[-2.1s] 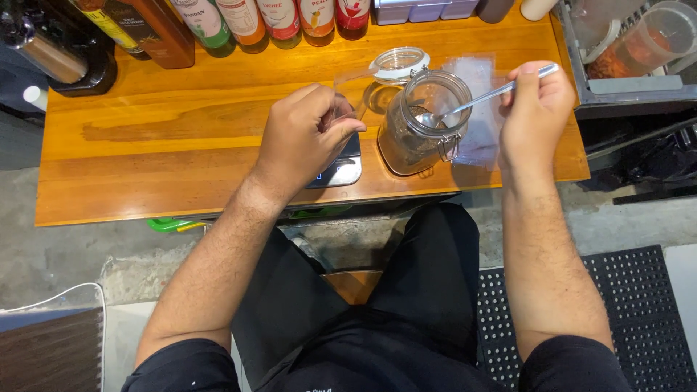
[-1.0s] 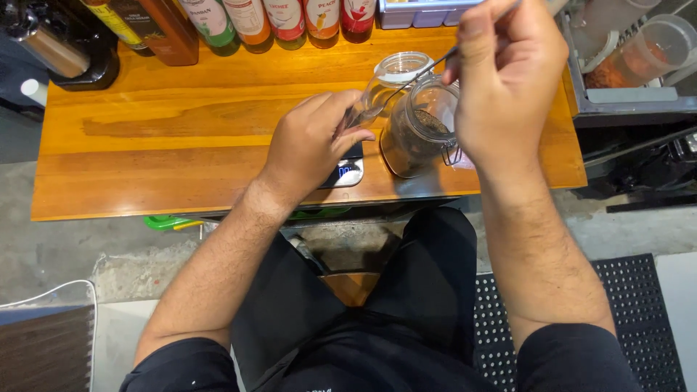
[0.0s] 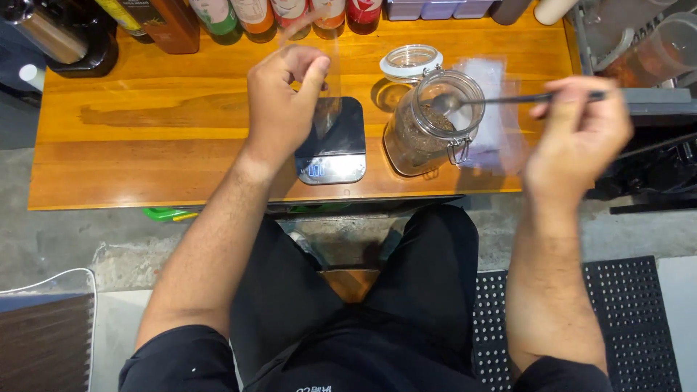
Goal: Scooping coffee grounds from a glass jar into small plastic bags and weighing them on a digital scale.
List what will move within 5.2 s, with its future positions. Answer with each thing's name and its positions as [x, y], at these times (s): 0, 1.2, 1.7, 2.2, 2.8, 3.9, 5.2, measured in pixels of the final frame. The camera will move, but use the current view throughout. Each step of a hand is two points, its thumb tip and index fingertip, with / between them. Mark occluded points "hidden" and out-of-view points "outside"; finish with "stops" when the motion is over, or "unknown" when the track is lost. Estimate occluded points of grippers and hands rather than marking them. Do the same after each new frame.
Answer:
long metal spoon: [516, 100] [467, 103] stops
small clear plastic bag: [322, 87] [310, 101] [313, 102] [201, 40] [215, 41] [210, 22] [210, 22]
left hand: [324, 58]/[327, 65] [263, 92]/[267, 99] [275, 81]/[289, 92] [206, 57]/[164, 22] [189, 19]/[192, 15] [207, 75]/[205, 63] [204, 132]/[207, 127]
right hand: [575, 79]/[553, 88] [415, 254]/[415, 252] [396, 255]/[395, 264] [397, 256]/[398, 263] [399, 252]/[400, 262] [457, 229]/[457, 229] [564, 148]/[558, 147]

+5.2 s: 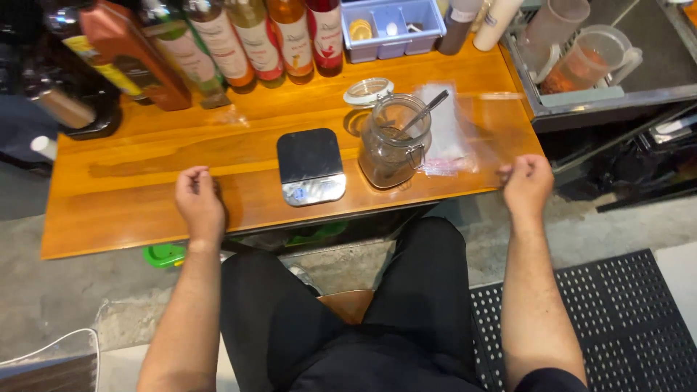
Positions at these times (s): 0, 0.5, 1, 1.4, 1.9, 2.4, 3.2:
small clear plastic bag: [503, 131] [412, 237] [326, 331] [329, 329] [346, 339] [342, 350] [339, 331]
left hand: [207, 174]/[209, 170] [281, 252]/[294, 245] [296, 295]/[312, 288] [301, 300]/[316, 293] [348, 331]/[340, 334] [350, 345]/[339, 342] [338, 330]/[329, 329]
right hand: [517, 161]/[512, 161] [436, 241]/[421, 249] [356, 332]/[344, 331] [359, 330]/[349, 326] [359, 333]/[354, 315] [347, 343]/[348, 344] [351, 335]/[354, 321]

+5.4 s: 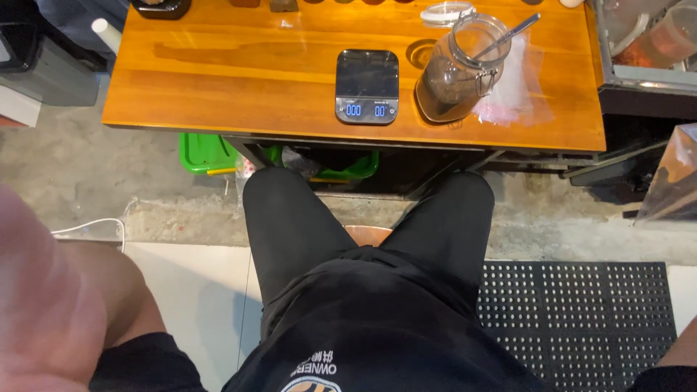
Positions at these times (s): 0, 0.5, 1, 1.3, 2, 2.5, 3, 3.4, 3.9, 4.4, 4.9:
small clear plastic bag: hidden hidden [644, 182] [464, 206] [407, 185] [374, 208] [376, 206] [375, 206] [375, 211] [378, 211] [383, 210]
left hand: [234, 180]/[218, 149] [293, 200]/[285, 147] [307, 203]/[317, 165] [376, 282]/[368, 280] [365, 185]/[369, 179] [383, 206]/[382, 204] [382, 201]/[380, 201] [379, 204]/[374, 204] [376, 209]/[371, 206] [373, 206]/[385, 214] [364, 201]/[386, 205]

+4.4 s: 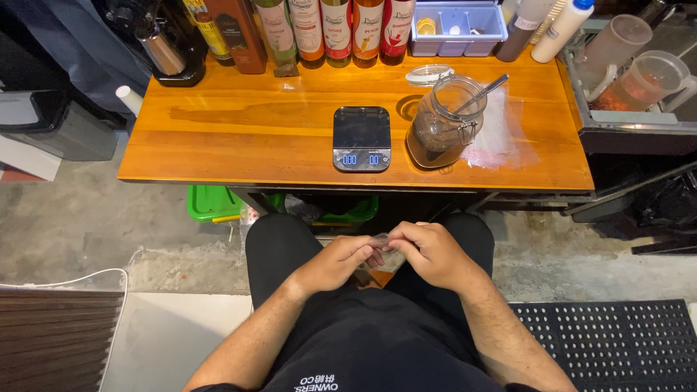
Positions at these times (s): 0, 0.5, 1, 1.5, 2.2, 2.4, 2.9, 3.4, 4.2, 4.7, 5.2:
long metal spoon: [477, 97] [477, 97] [477, 97] [477, 97] [478, 101] [468, 101] [468, 104] [494, 92] [535, 59] [500, 65] [496, 59]
small clear plastic bag: [380, 249] [385, 249] [381, 265] [390, 265] [407, 204] [403, 181] [400, 144] [405, 120] [432, 94] stops
left hand: [375, 245]/[387, 252] [366, 241]/[388, 244] [380, 250]/[398, 250] [392, 260]/[392, 256] [402, 213]/[404, 198] [402, 190]/[406, 176] [402, 154]/[402, 144] [409, 130]/[407, 119] [431, 112]/[420, 98] [440, 107]/[428, 94] [443, 100]/[429, 93]
right hand: [390, 240]/[387, 245] [394, 236]/[388, 244] [388, 252]/[374, 258] [392, 250]/[381, 261] [490, 97]/[493, 89] [477, 85]/[471, 91] [476, 85]/[464, 98] [524, 75]/[507, 81] [590, 45]/[575, 43] [537, 43]/[520, 48] [547, 27]/[530, 41]

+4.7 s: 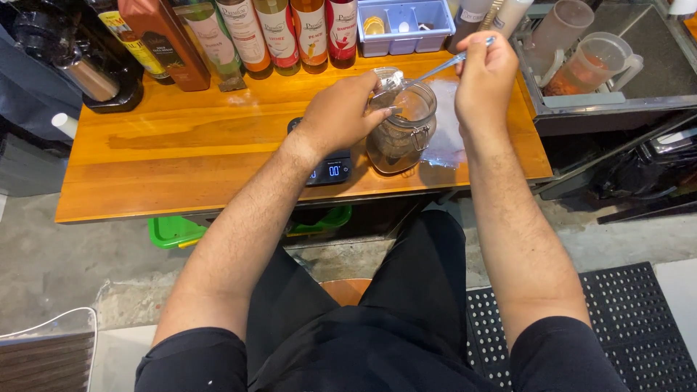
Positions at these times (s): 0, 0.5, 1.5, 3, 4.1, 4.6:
long metal spoon: [438, 70] [431, 66] [423, 92] [423, 92] [420, 99] [410, 104]
small clear plastic bag: [380, 97] [376, 97] [372, 102] [378, 113] [376, 112] [370, 113]
left hand: [389, 113]/[375, 100] [391, 106]/[375, 99] [384, 120]/[372, 101] [387, 131]/[399, 83] [372, 134]/[378, 105] [367, 128]/[373, 103]
right hand: [476, 39]/[460, 46] [482, 24]/[468, 39] [434, 89]/[435, 65] [395, 113]/[389, 108] [434, 84]/[440, 73] [413, 83]/[408, 93]

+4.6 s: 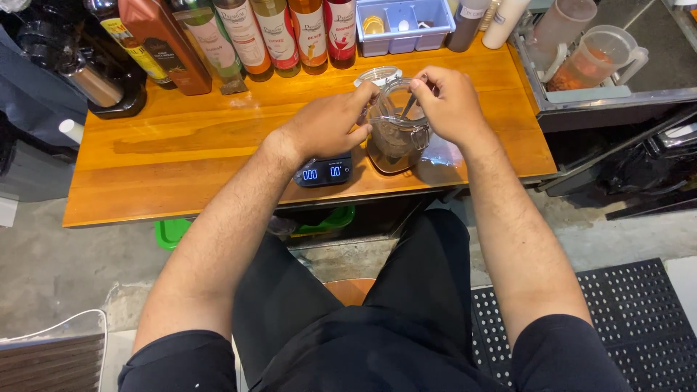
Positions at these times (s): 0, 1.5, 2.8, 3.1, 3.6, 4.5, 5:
long metal spoon: [411, 102] [444, 81] [455, 33] [458, 74] [423, 92] stops
small clear plastic bag: [370, 112] [378, 110] [339, 128] [332, 118] [298, 105] [313, 127] [321, 120]
left hand: [368, 128]/[373, 103] [378, 126]/[388, 90] [374, 106]/[369, 84] [360, 85]/[352, 64] [299, 53]/[292, 48] [305, 109]/[305, 104] [267, 113]/[256, 105]
right hand: [413, 81]/[409, 91] [491, 48]/[476, 55] outside/[511, 13] [498, 32]/[487, 48] [419, 99]/[430, 82] [365, 223]/[362, 218] [393, 251]/[391, 253]

